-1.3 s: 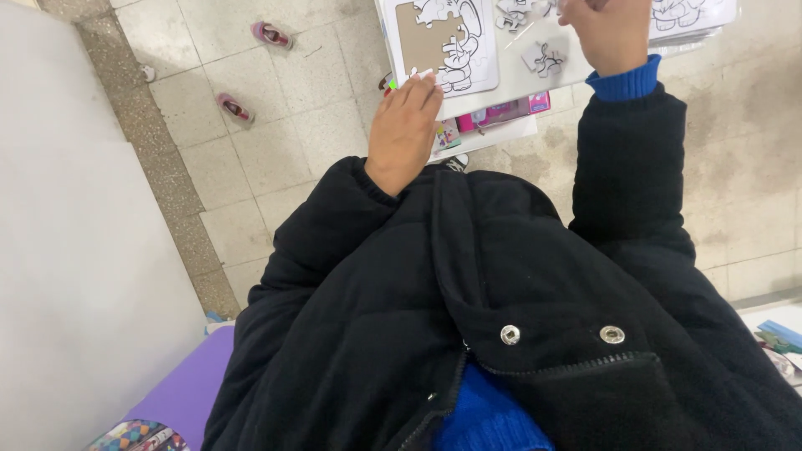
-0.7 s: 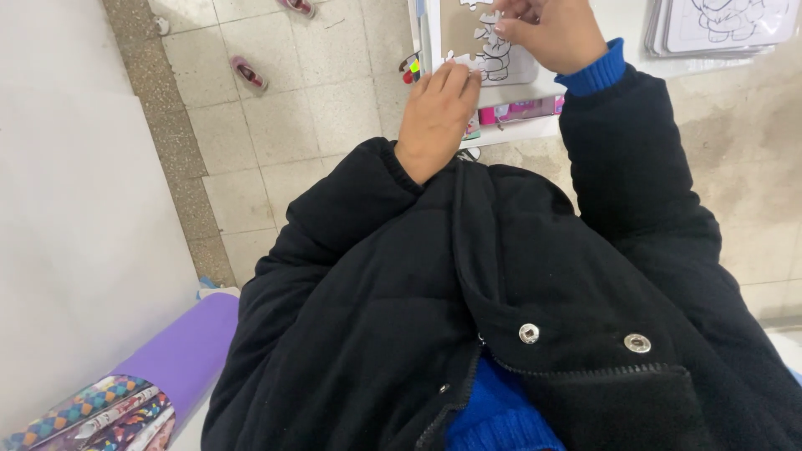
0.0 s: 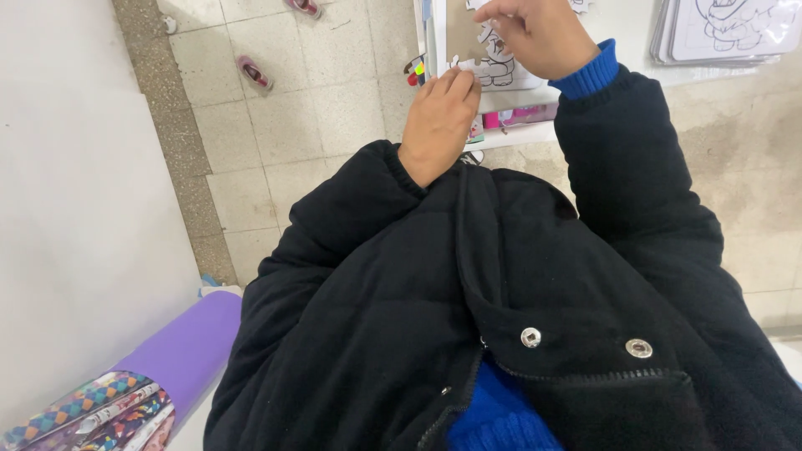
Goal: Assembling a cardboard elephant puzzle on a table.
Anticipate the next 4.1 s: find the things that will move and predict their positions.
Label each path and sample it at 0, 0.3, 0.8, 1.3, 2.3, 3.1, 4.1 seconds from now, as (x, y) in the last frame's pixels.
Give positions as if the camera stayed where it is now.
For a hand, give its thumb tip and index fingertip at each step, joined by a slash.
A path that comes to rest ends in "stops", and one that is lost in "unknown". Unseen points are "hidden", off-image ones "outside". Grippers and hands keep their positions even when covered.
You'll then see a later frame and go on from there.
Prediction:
white cardboard puzzle piece with black outlines: (495, 41) (493, 43) (476, 46) (475, 46) (479, 46) (503, 18) (467, 47)
right hand: (491, 25)/(484, 17) (491, 43)/(485, 15) (478, 43)/(475, 24) (476, 43)/(476, 29) (481, 54)/(496, 33) (492, 30)/(483, 22) (468, 35)/(462, 31)

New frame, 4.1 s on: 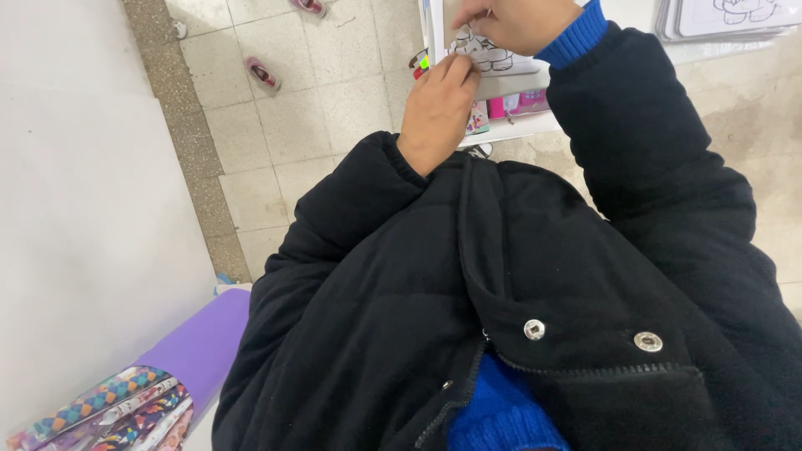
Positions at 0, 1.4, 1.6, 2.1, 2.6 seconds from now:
right hand: (467, 24)/(461, 20) (476, 24)/(476, 18) (474, 23)/(477, 17) (484, 27)/(481, 21) (497, 40)/(499, 21)

